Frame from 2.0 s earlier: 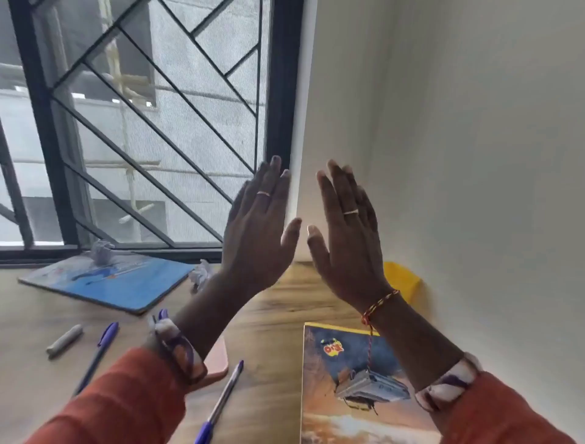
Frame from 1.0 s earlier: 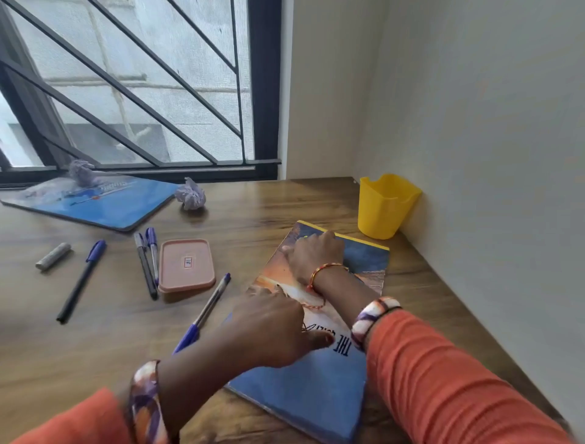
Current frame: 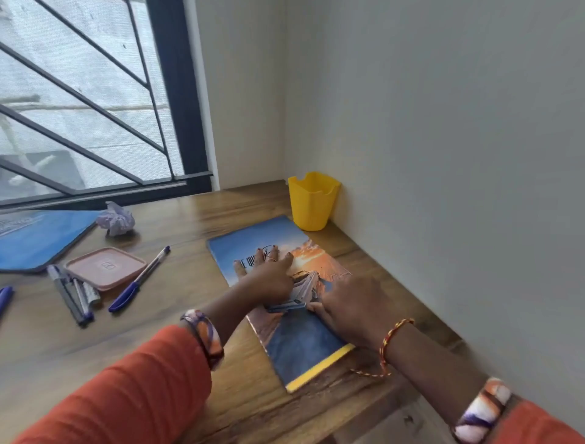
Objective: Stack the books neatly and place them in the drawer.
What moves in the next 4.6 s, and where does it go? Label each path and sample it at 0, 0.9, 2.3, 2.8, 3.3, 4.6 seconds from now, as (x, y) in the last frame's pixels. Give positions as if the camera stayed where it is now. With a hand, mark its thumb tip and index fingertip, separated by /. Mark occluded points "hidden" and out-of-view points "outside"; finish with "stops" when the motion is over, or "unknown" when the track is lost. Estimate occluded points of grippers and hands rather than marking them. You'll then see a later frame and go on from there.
sunset cover notebook with yellow edge: (282, 291) (270, 286) (149, 249) (149, 249) (149, 249) hidden
blue and white Alpine notebook: (32, 235) (32, 235) outside outside outside (265, 271)
left hand: (285, 277)/(289, 251) (267, 269)/(271, 246) outside outside outside (209, 253)/(201, 251)
right hand: (302, 296)/(320, 294) (268, 278)/(271, 253) outside outside outside (288, 209)/(284, 185)

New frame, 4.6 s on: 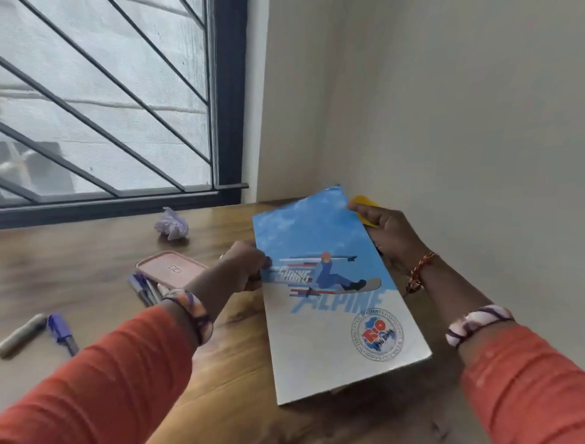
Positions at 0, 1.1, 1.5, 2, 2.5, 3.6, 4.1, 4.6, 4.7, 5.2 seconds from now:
blue and white Alpine notebook: (329, 284) (352, 309) (387, 342) (406, 346) (411, 356) (392, 345) outside stops
left hand: (270, 263)/(268, 261) (311, 320)/(290, 301) (383, 392)/(297, 318) (383, 401)/(297, 323) (366, 371)/(302, 331) (311, 339)/(299, 329) (232, 356)/(250, 365) unknown
right hand: (352, 230)/(346, 208) (366, 291)/(370, 278) (381, 395)/(367, 312) (383, 380)/(374, 318) (385, 375)/(374, 322) (378, 343)/(378, 325) (288, 381)/(285, 376) outside unknown

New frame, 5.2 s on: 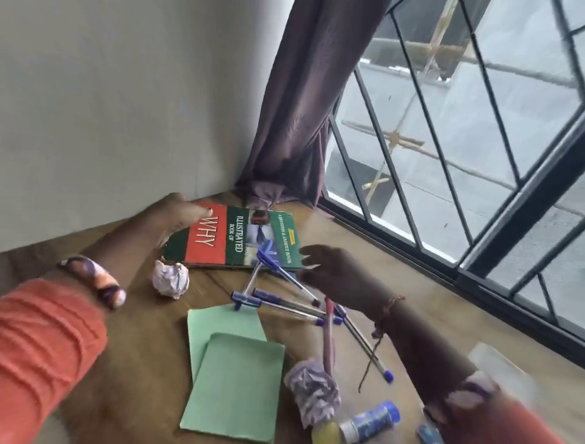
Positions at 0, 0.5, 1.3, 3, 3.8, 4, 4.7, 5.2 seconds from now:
green and red Illustrated Book of Why: (233, 238) (238, 235) (532, 204) hidden hidden hidden hidden hidden
left hand: (214, 213)/(206, 215) (210, 201)/(200, 210) (408, 143)/(399, 142) unknown
right hand: (296, 272)/(296, 250) (293, 240)/(298, 246) outside unknown

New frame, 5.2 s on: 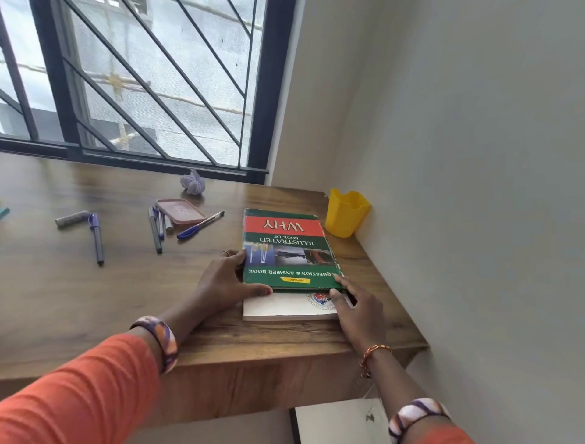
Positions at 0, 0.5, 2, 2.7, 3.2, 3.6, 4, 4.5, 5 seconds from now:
green and red Illustrated Book of Why: (288, 248) (289, 249) (312, 150) (289, 241) stops
left hand: (272, 290)/(253, 250) (274, 292)/(259, 258) (263, 92)/(269, 119) (238, 243)/(245, 242) (245, 244)/(244, 238) (249, 248)/(246, 240) (243, 299)/(245, 294) (241, 314)/(242, 281) (216, 386)/(227, 327)
right hand: (332, 289)/(335, 272) (346, 288)/(347, 276) (384, 80)/(398, 26) (315, 250)/(317, 246) (316, 250)/(320, 253) (317, 252)/(325, 251) (240, 319)/(244, 305) (240, 365)/(257, 318) (261, 377)/(258, 323)

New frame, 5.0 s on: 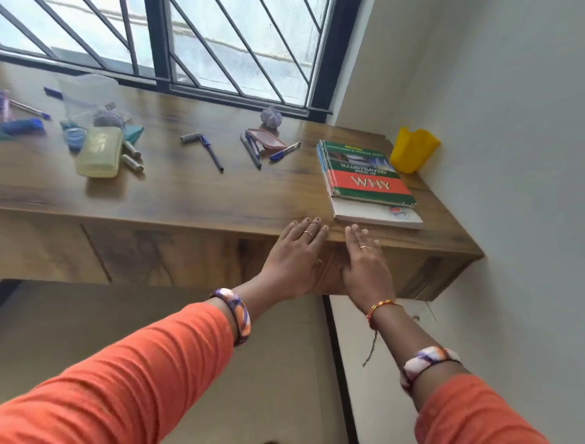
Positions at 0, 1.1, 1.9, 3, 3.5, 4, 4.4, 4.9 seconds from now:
wooden desk drawer: (261, 264) (265, 264) (283, 264) (267, 411) outside outside (283, 387) (283, 387)
left hand: (322, 254)/(328, 217) (110, 295)/(118, 296) (155, 303)/(148, 297) outside/(242, 415) outside outside (326, 214)/(329, 219) (346, 172)/(341, 183)
right hand: (349, 258)/(348, 220) (239, 284)/(211, 278) (277, 290)/(240, 286) outside/(279, 418) outside outside (385, 204)/(380, 200) (402, 190)/(402, 200)

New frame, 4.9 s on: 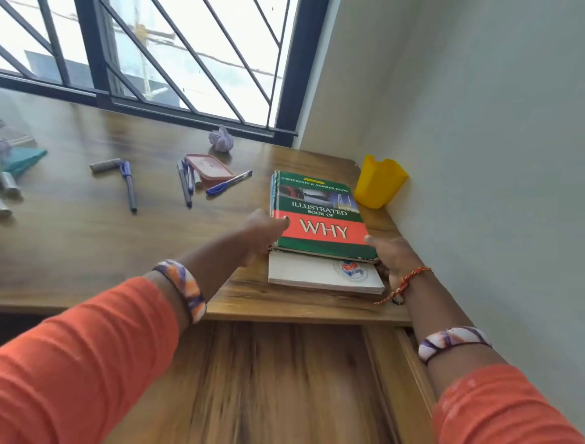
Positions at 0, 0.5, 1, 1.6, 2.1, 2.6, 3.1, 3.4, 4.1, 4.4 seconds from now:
blue and white Alpine notebook: (322, 272) outside outside outside (316, 401) outside outside outside hidden hidden
green and red Illustrated Book of Why: (319, 215) (345, 329) outside outside outside outside outside outside outside hidden
wooden desk drawer: (274, 385) (274, 385) (274, 385) (274, 385) (274, 385) outside outside outside (173, 367) (174, 346)
left hand: (289, 217)/(282, 231) (311, 377)/(303, 375) outside outside outside outside outside outside (199, 391)/(191, 306) (187, 358)/(192, 313)
right hand: (360, 236)/(360, 247) (409, 379)/(413, 384) outside outside outside outside outside outside (195, 396)/(224, 302) (206, 346)/(221, 296)

